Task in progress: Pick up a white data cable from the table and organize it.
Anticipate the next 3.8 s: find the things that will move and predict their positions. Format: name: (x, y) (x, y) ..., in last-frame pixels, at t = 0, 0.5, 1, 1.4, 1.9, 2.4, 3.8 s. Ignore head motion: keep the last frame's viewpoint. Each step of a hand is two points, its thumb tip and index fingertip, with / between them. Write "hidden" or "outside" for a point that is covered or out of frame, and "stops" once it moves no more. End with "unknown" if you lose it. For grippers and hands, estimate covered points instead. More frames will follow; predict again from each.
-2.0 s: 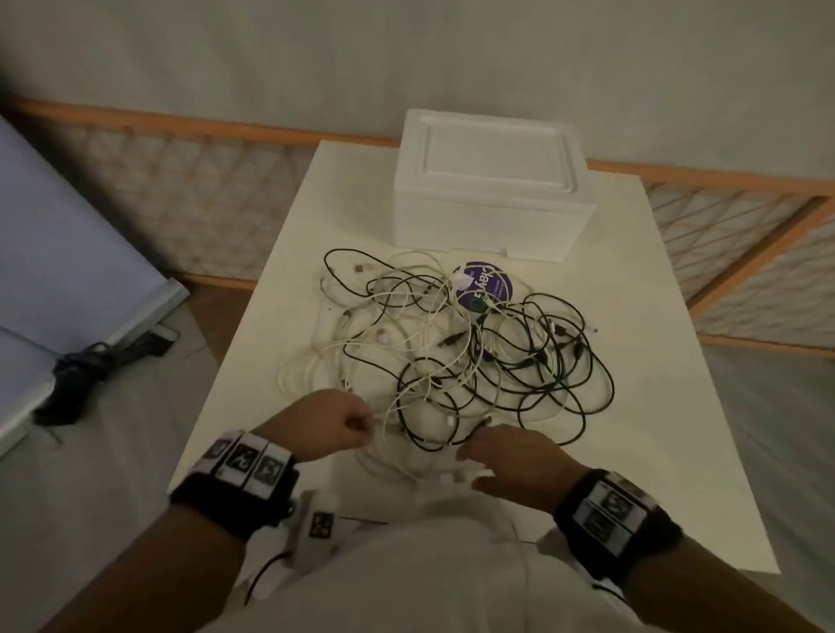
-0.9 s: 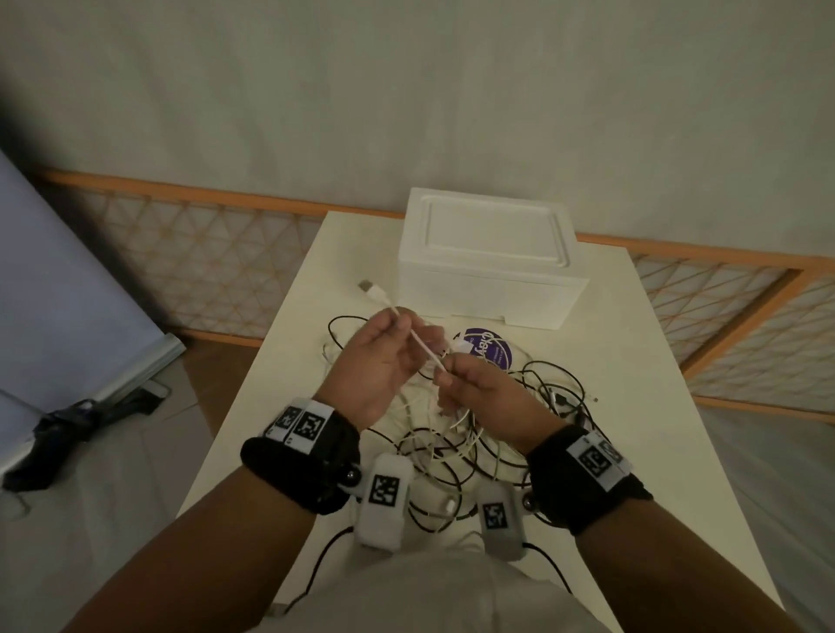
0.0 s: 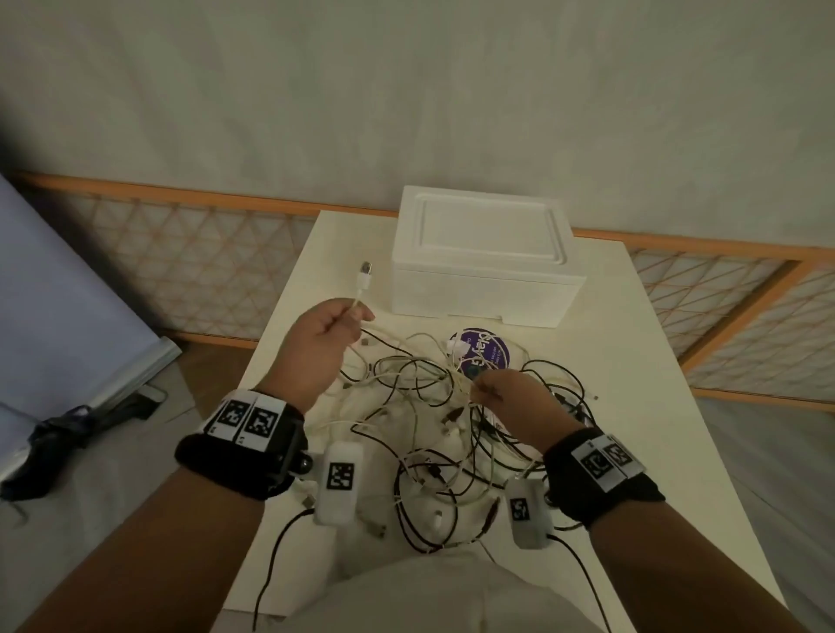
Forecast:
white data cables: (407, 352) (434, 341) (399, 330) (491, 291) (562, 275) (395, 386) (276, 536)
left hand: (356, 307)/(373, 318) (448, 369)/(451, 374) (459, 301)/(464, 298) (440, 364)/(439, 368) (410, 351)/(403, 362) (409, 345)/(425, 344) (282, 461)/(294, 474)
right hand: (473, 390)/(474, 396) (460, 336)/(456, 332) (428, 366)/(427, 361) (504, 260)/(514, 253) (621, 228)/(625, 222) (492, 427)/(470, 393) (491, 505)/(482, 506)

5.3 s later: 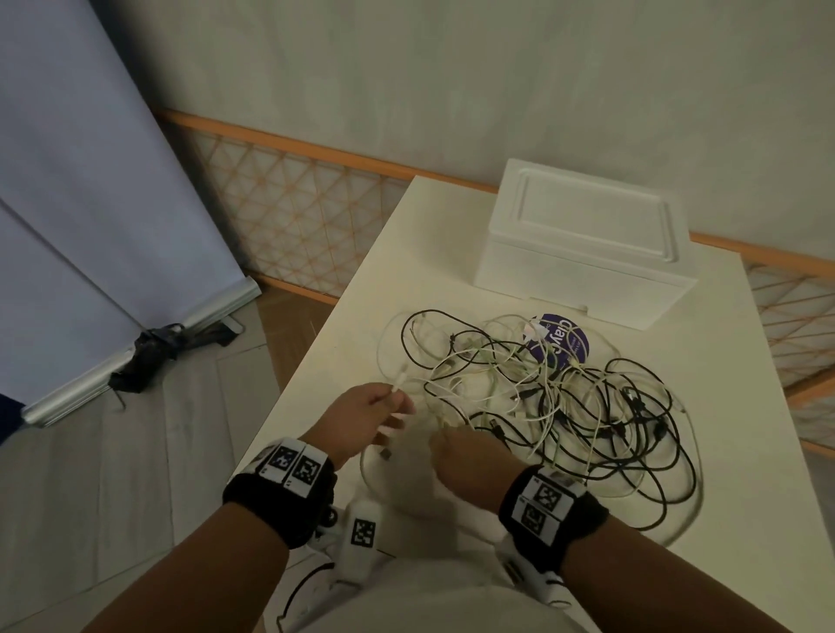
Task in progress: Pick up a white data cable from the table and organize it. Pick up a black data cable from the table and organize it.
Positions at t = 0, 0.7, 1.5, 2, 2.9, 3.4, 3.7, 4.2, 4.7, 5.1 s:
white data cables: (391, 418) (461, 354) (390, 341) (382, 343) (512, 252) (524, 280) (515, 281) (533, 301) (566, 292) (418, 289)
left hand: (398, 392)/(412, 406) (461, 358)/(472, 373) (385, 262)/(395, 278) (295, 254)/(293, 262) (428, 300)/(433, 315) (531, 303)/(543, 322) (522, 279)/(541, 291) (546, 356)/(550, 348) (470, 286)/(462, 295) (434, 284)/(421, 294)
right hand: (437, 450)/(438, 446) (464, 362)/(468, 348) (431, 373)/(429, 359) (502, 376)/(513, 392) (568, 311)/(554, 329) (528, 322)/(547, 295) (512, 325)/(514, 330) (562, 256)/(544, 265) (693, 262)/(677, 264) (680, 372)/(708, 344)

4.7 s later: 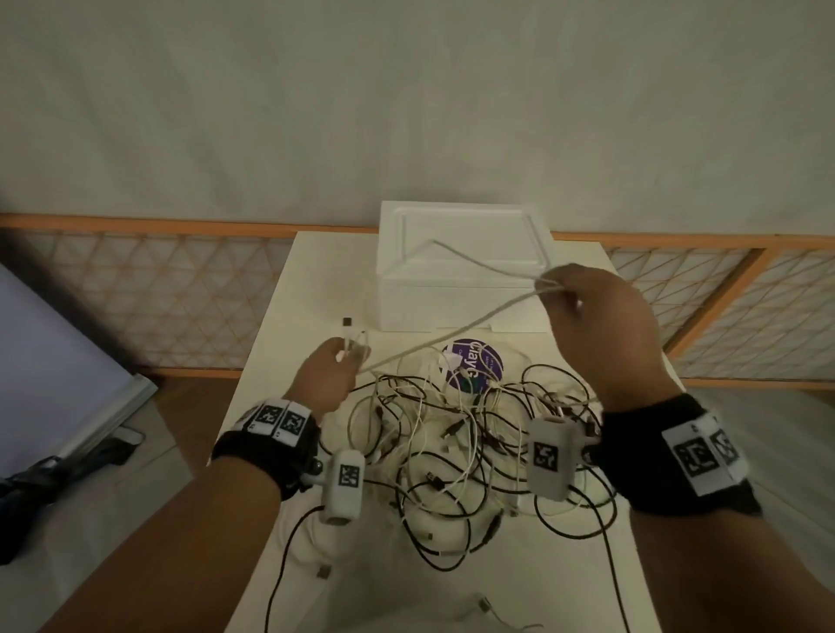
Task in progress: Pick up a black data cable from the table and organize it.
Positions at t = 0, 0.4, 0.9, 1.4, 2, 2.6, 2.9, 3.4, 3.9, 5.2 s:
white data cables: (457, 329) (310, 363) (283, 438) (394, 603) (310, 525) (334, 500) (356, 471) (350, 460) (356, 476) (453, 411)
left hand: (368, 342)/(364, 352) (327, 353)/(314, 369) (252, 338)/(261, 384) (251, 485)/(244, 516) (327, 465)/(311, 509) (353, 451)/(344, 489) (362, 445)/(379, 478) (342, 398)/(365, 403) (336, 403)/(306, 421) (468, 414)/(465, 434)
right hand: (551, 281)/(540, 284) (575, 377)/(590, 343) (370, 454)/(402, 466) (588, 538)/(601, 529) (442, 587)/(440, 572) (405, 522)/(406, 517) (434, 403)/(448, 406) (404, 500)/(404, 492) (418, 477)/(422, 473) (480, 412)/(487, 413)

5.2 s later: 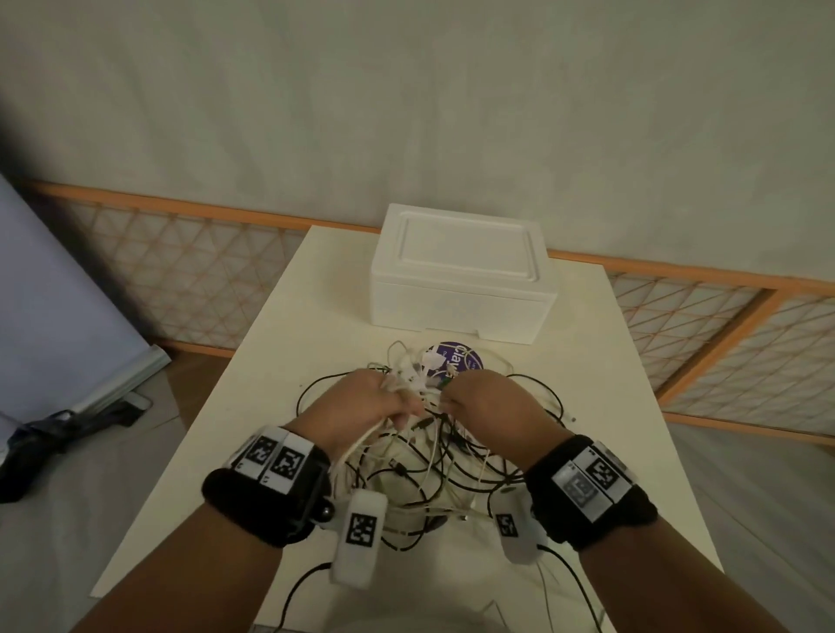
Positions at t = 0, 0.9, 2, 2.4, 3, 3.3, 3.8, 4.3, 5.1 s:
white data cables: (411, 398) (460, 361) (311, 395) (360, 397) (269, 460) (259, 483) (206, 516) (201, 515) (270, 431)
left hand: (420, 400)/(416, 419) (422, 406)/(414, 414) (333, 378)/(313, 394) (357, 340)/(382, 395) (235, 380)/(243, 433) (168, 397)/(171, 444) (217, 480)/(218, 475) (227, 465)/(194, 480) (295, 425)/(273, 421)
right hand: (438, 403)/(447, 406) (519, 304)/(500, 298) (580, 376)/(579, 382) (359, 445)/(363, 403) (273, 502)/(279, 444) (324, 493)/(358, 511) (313, 486)/(306, 481) (305, 510)/(290, 509) (292, 403)/(299, 398)

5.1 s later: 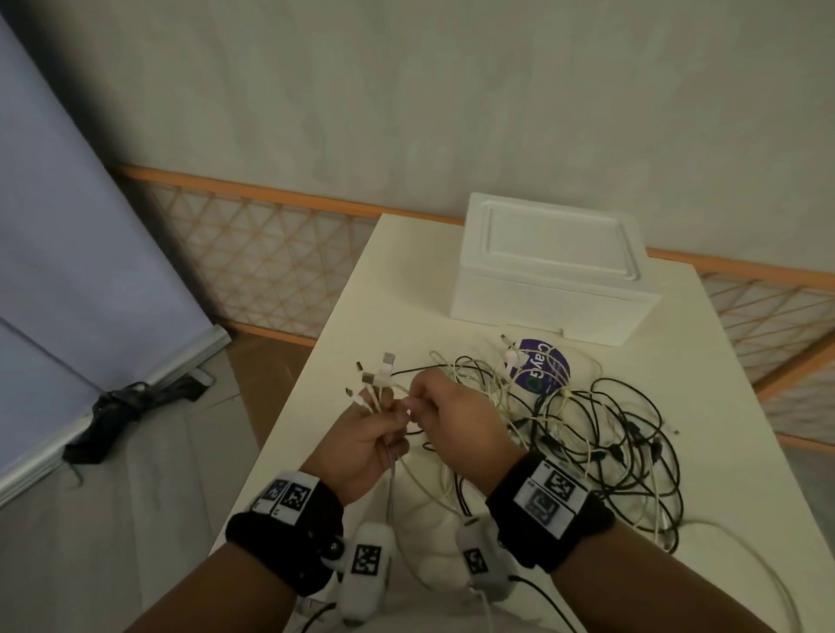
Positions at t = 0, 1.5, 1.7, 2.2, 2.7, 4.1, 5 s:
white data cables: (386, 424) (400, 408) (389, 397) (342, 368) (355, 344) (446, 296) (369, 354)
left hand: (410, 420)/(389, 414) (411, 412)/(424, 401) (396, 397)/(392, 409) (344, 341)/(343, 357) (406, 357)/(354, 281) (479, 288)/(455, 224) (358, 268)/(356, 315)
right hand: (408, 397)/(413, 393) (410, 416)/(425, 421) (419, 416)/(424, 422) (456, 395)/(445, 394) (473, 316)/(466, 319) (456, 349)/(457, 353) (574, 427)/(622, 438)

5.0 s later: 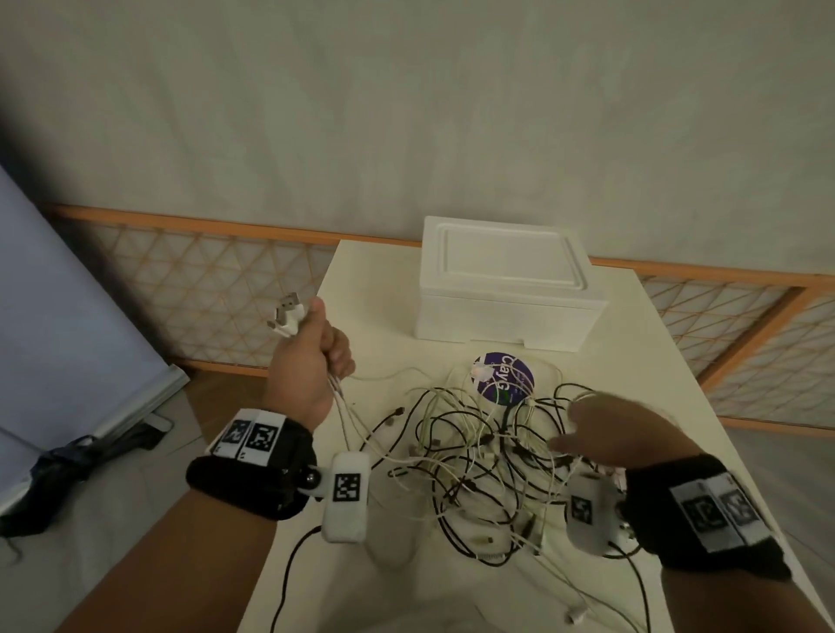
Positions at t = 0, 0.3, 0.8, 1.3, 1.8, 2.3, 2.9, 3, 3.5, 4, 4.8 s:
white data cables: (334, 385) (387, 403) (368, 445) (451, 562) (430, 501) (477, 454) (476, 418) (474, 418) (463, 422) (474, 422) (446, 411)
black data cable: (476, 516) (476, 516) (476, 516) (476, 516) (476, 516) (522, 459) (484, 425) (480, 419) (494, 421) (477, 416) (496, 397)
left hand: (317, 300)/(318, 347) (395, 328)/(399, 392) (211, 351)/(227, 393) (375, 475)/(354, 493) (443, 440)/(464, 471) (521, 450)/(512, 451) (497, 387)/(503, 409) (492, 381)/(506, 398) (463, 364)/(488, 401) (468, 354)/(502, 380) (489, 400)/(489, 400)
right hand: (539, 436)/(584, 441) (389, 444)/(409, 346) (506, 464)/(499, 461) (643, 525)/(673, 535) (523, 517)/(513, 505) (513, 425)/(500, 405) (477, 461)/(469, 456) (476, 456)/(474, 459) (484, 439)/(479, 443) (477, 456)/(481, 458) (501, 397)/(489, 398)

